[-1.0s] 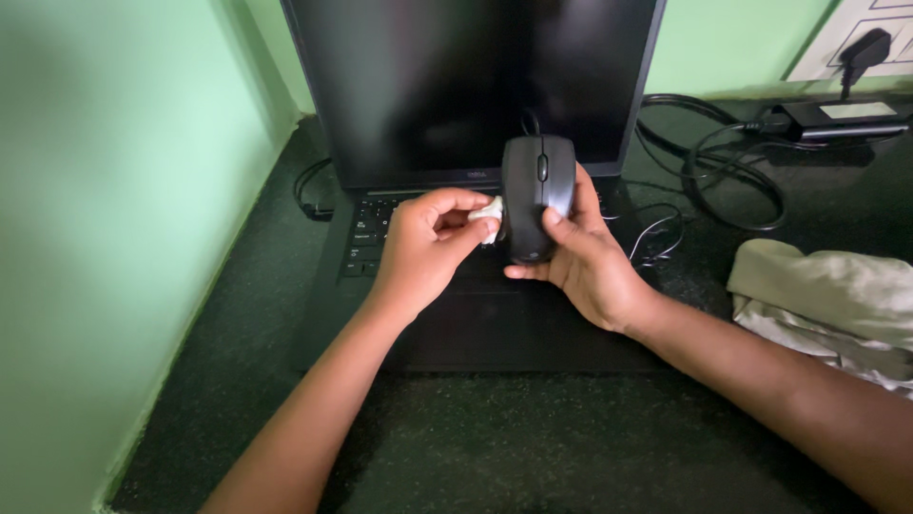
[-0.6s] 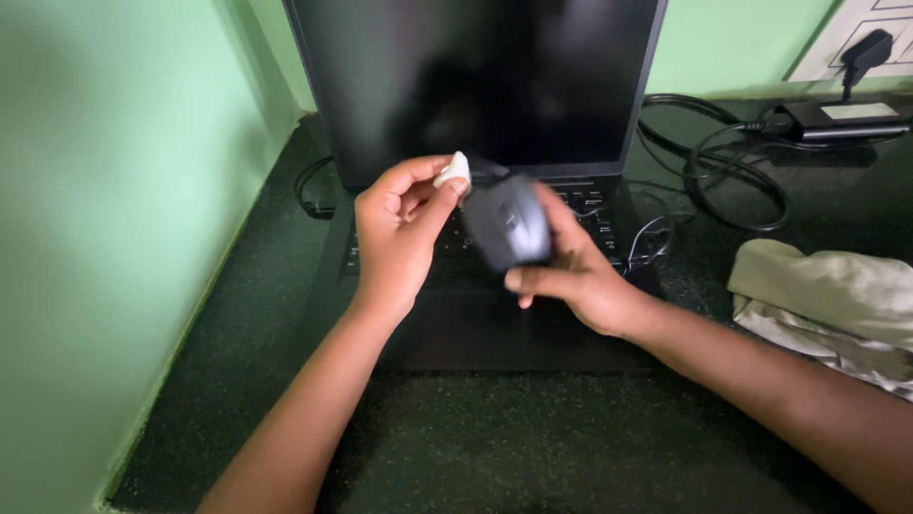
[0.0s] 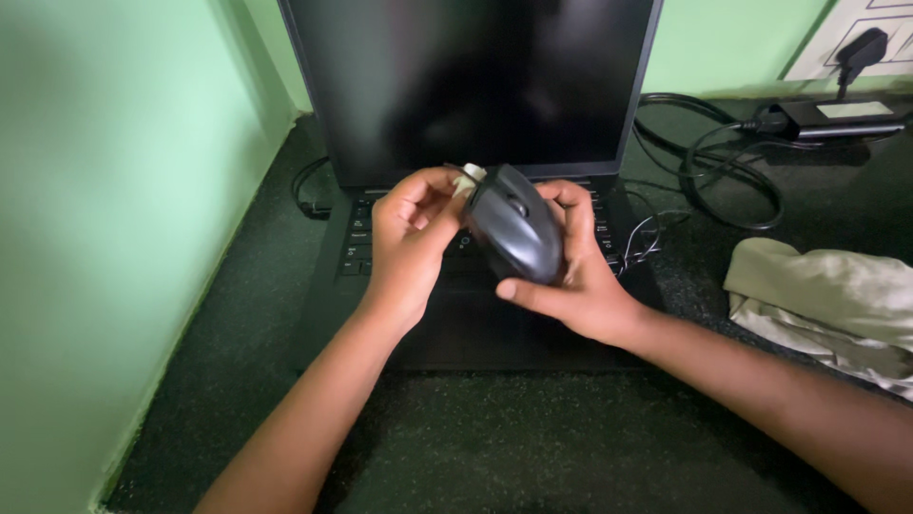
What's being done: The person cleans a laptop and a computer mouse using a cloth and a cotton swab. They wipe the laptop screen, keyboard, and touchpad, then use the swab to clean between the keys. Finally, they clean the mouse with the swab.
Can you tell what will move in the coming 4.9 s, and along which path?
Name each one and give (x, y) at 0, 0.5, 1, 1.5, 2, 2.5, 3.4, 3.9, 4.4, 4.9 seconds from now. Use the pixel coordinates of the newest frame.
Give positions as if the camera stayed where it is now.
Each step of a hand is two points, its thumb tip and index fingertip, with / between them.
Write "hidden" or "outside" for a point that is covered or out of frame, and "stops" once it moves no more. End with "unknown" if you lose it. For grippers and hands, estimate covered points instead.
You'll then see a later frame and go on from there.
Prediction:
black wired computer mouse: (515, 226) (530, 214) (532, 219) (528, 231) (525, 231) (550, 210) (532, 222) (555, 208) (530, 223) (547, 202)
small white cotton wad: (468, 178) (545, 259) (547, 249) (507, 209) (473, 187) (495, 217) (483, 201) (501, 233) (479, 203) (533, 256)
left hand: (468, 195)/(472, 182) (533, 267)/(537, 254) (541, 254)/(543, 246) (501, 221)/(506, 203) (479, 195)/(477, 178) (495, 224)/(499, 207) (486, 210)/(487, 193) (504, 240)/(508, 221) (485, 215)/(485, 195) (530, 266)/(529, 257)
right hand: (507, 285)/(531, 189) (573, 192)/(522, 226) (574, 192)/(525, 240) (559, 204)/(513, 232) (542, 242)/(512, 209) (556, 223)/(553, 169) (542, 225)/(540, 176) (570, 200)/(557, 173) (539, 231)/(540, 173) (577, 206)/(562, 166)

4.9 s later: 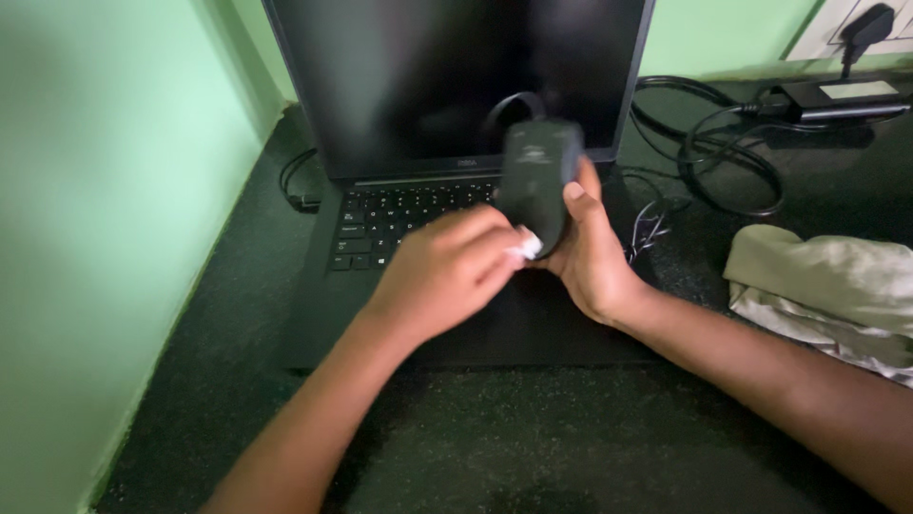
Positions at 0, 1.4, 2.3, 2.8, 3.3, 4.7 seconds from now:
black wired computer mouse: (539, 188) (527, 206) (512, 215) (530, 192) (542, 184) (531, 199)
small white cotton wad: (525, 244) (501, 211) (461, 184) (478, 196) (489, 209) (479, 206)
left hand: (522, 254)/(521, 245) (502, 220)/(505, 198) (467, 194)/(468, 177) (483, 202)/(484, 188) (493, 215)/(496, 198) (484, 213)/(486, 192)
right hand: (570, 191)/(553, 150) (558, 197)/(547, 140) (506, 237)/(531, 146) (526, 213)/(543, 146) (523, 215)/(550, 150) (518, 228)/(544, 157)

